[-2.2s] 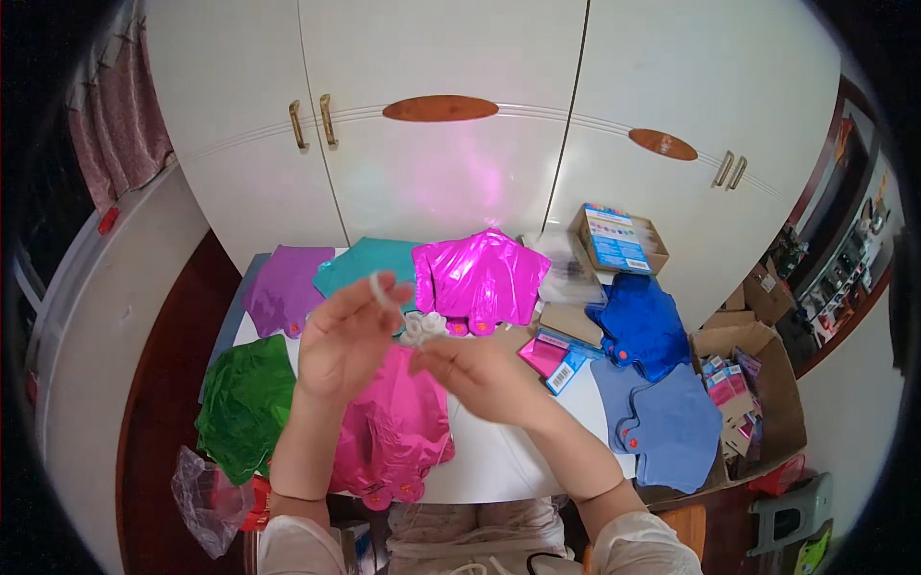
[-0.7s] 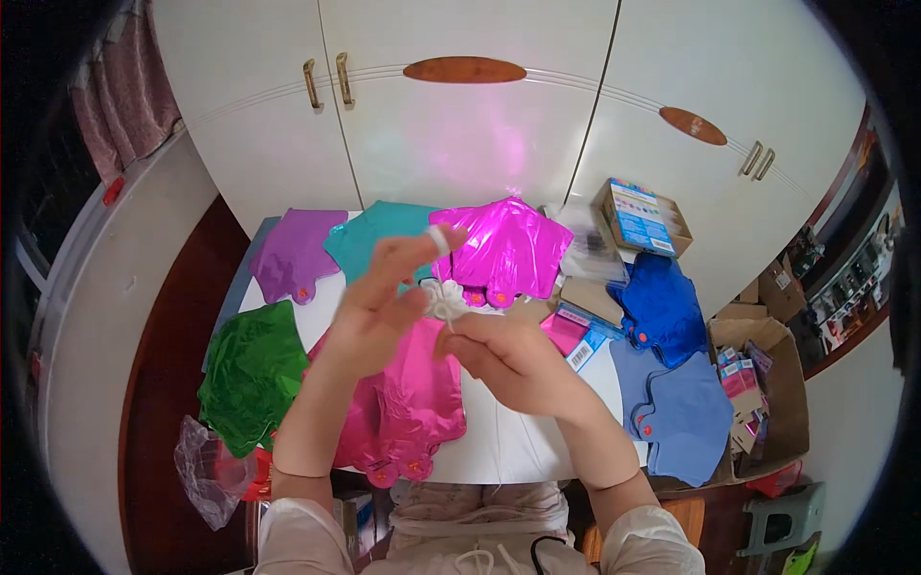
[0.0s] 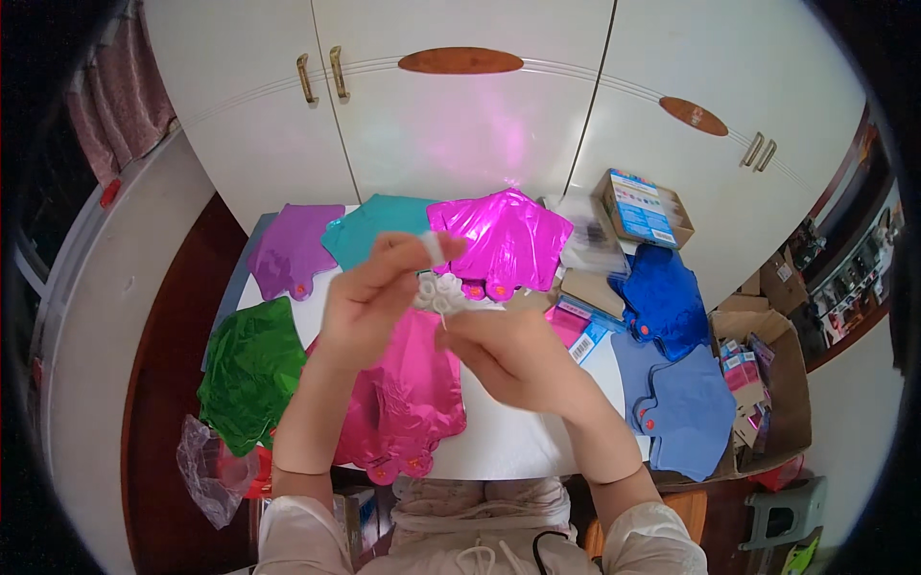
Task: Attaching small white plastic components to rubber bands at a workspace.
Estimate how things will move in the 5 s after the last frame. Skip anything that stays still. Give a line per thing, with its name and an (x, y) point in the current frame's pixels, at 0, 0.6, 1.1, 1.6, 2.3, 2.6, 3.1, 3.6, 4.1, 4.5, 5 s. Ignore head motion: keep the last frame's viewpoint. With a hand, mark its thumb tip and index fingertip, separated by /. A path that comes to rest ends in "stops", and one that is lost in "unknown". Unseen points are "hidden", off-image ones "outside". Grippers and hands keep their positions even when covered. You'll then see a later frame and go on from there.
white ribbon: (433, 249) (436, 279) (458, 282) (450, 296) (464, 288) (459, 276) (450, 265) (455, 271) (456, 280) (451, 261) (460, 287)
left hand: (418, 279)/(436, 262) (424, 305)/(432, 279) (425, 290)/(446, 278) (434, 322)/(446, 308) (442, 307)/(456, 288) (445, 291)/(459, 273) (433, 269)/(452, 258) (439, 281)/(455, 266) (437, 290)/(458, 273) (436, 273)/(456, 261) (458, 298)/(463, 292)
right hand: (463, 347)/(448, 341) (468, 326)/(457, 325) (488, 301)/(480, 288) (477, 340)/(456, 332) (486, 333)/(471, 323) (485, 312)/(470, 309) (477, 287)/(470, 285) (479, 314)/(465, 307) (472, 298)/(458, 288) (472, 297)/(459, 287) (469, 288)/(464, 273)

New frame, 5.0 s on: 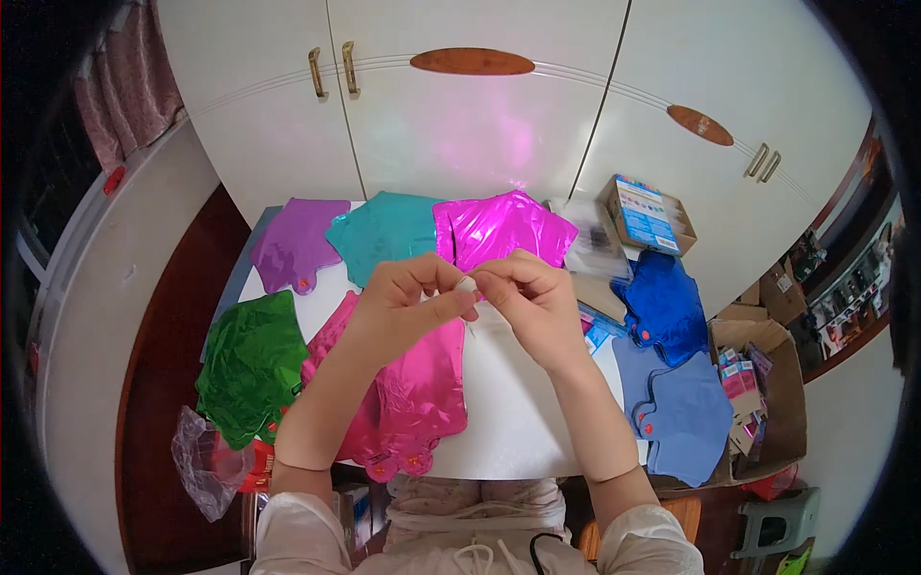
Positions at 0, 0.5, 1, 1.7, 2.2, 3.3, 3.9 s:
white ribbon: (468, 286) (465, 273) (456, 284) (444, 269) hidden hidden hidden
left hand: (466, 296)/(471, 291) (459, 277)/(472, 276) (453, 289)/(435, 278) (338, 217)/(336, 210) (331, 214)/(332, 206) (344, 364)/(350, 353) (360, 363)/(371, 353)
right hand: (476, 287)/(472, 272) (479, 290)/(470, 265) (472, 290)/(466, 278) (448, 267)/(448, 263) (456, 262)/(453, 252) (465, 516)/(463, 510) (474, 521)/(473, 519)

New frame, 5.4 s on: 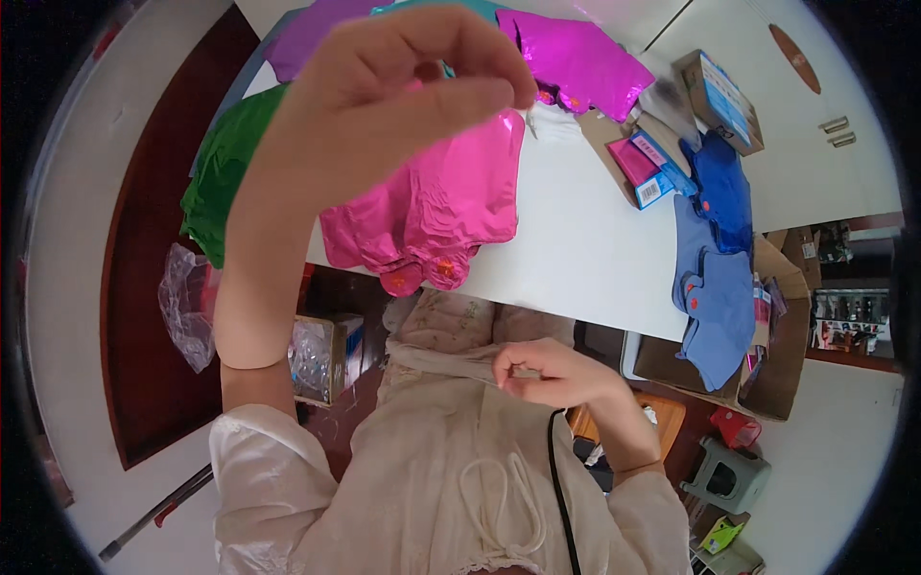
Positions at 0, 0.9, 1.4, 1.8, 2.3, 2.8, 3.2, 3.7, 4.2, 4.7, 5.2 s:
white ribbon: (507, 377) outside outside (574, 3) (519, 3) outside outside outside (569, 32) outside outside
left hand: (488, 98)/(517, 95) outside outside outside outside outside outside outside (554, 25)/(592, 21) outside (520, 2)/outside
right hand: (511, 387)/(502, 381) (600, 2)/(526, 20) (690, 24)/(667, 20) (626, 28)/(596, 20) (582, 28)/(555, 27) (547, 52)/(527, 61) (551, 47)/(528, 63) (586, 53)/(563, 48) (615, 31)/(591, 29) (578, 53)/(555, 46) (616, 54)/(584, 47)

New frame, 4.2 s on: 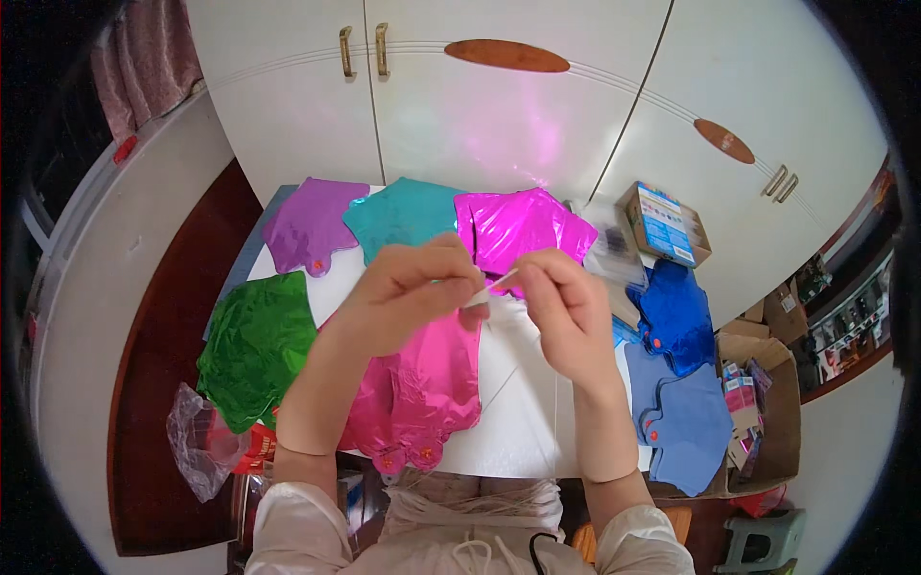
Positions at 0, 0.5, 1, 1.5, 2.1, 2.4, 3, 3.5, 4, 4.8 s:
white ribbon: (478, 296) (478, 250) (481, 256) (496, 301) (482, 240) (486, 239) (493, 297) (484, 244) (482, 308) (492, 255)
left hand: (463, 302)/(492, 286) (454, 272)/(477, 262) (445, 263)/(467, 251) (475, 317)/(510, 286) (458, 259)/(475, 242) (464, 266)/(489, 249) (472, 307)/(495, 293) (467, 266)/(482, 251) (464, 317)/(487, 312) (474, 279)/(495, 256)
right hand: (516, 278)/(499, 277) (492, 298)/(476, 294) (512, 310)/(489, 308) (521, 272)/(503, 271) (511, 317)/(490, 312) (496, 312)/(480, 309) (506, 280)/(498, 275) (496, 310)/(481, 300) (513, 287)/(506, 278) (492, 298)/(486, 283)

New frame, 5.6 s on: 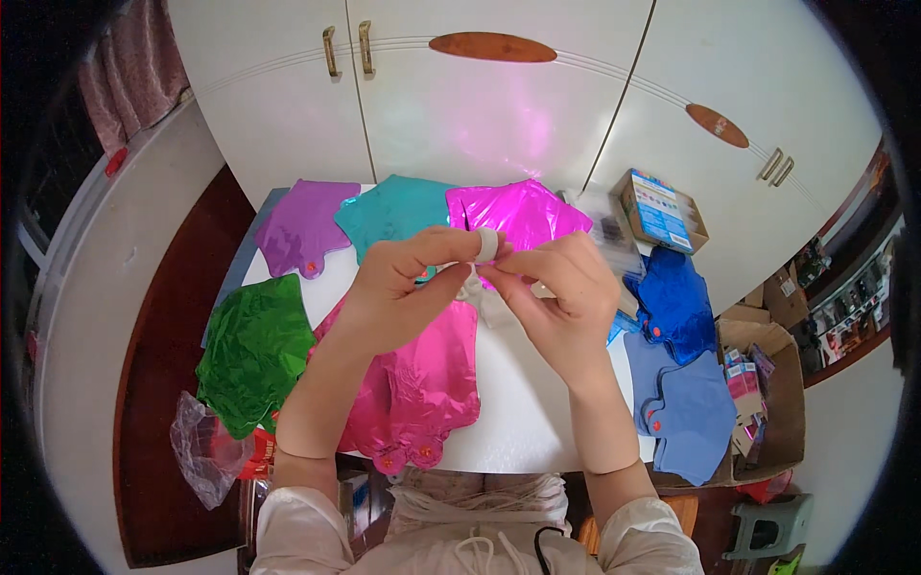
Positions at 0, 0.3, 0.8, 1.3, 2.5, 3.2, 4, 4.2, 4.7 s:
white ribbon: (486, 246) (488, 264) (473, 280) (464, 277) (458, 277) hidden hidden hidden hidden
left hand: (465, 271)/(482, 239) (478, 287)/(486, 264) (468, 288)/(481, 280) (463, 285)/(459, 265) (400, 222)/(402, 217) (413, 528)/(420, 519) (451, 501)/(449, 493) (462, 499)/(460, 490) (468, 500)/(464, 496)
right hand: (492, 271)/(507, 263) (497, 274)/(512, 261) (491, 290)/(480, 277) (483, 280)/(482, 273) (467, 275)/(469, 274) (487, 513)/(478, 507) (483, 489)/(478, 488) stops

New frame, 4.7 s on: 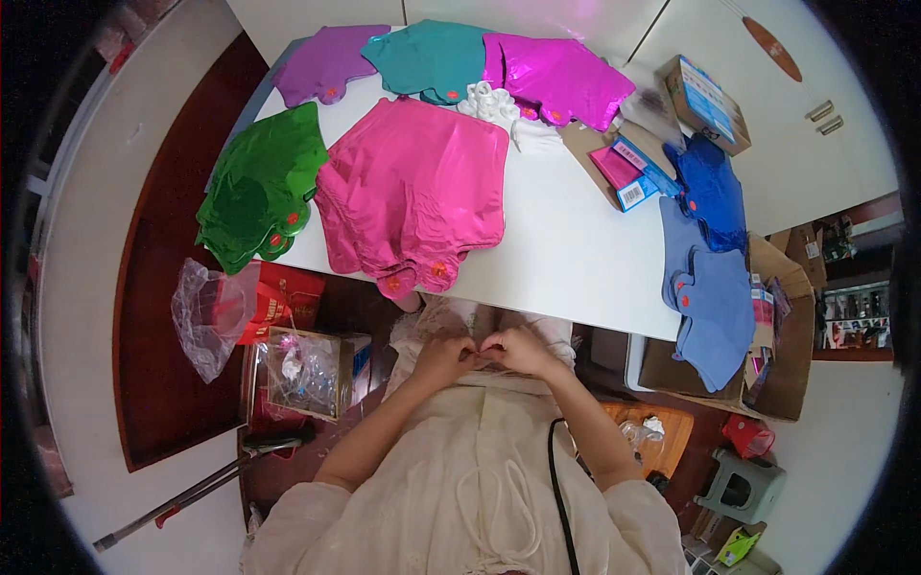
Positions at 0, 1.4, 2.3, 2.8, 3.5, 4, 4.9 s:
white ribbon: hidden (488, 360) outside (485, 11) outside (511, 6) (460, 31)
left hand: (475, 357)/(470, 352) (483, 370)/(479, 359) outside (476, 1)/(476, 1) outside (486, 7)/(498, 8) outside/(495, 1)
right hand: (487, 354)/(482, 350) (502, 354)/(493, 344) (578, 90)/(534, 138) (519, 40)/(495, 65) (518, 66)/(502, 78) (564, 60)/(540, 76) (531, 55)/(512, 62)

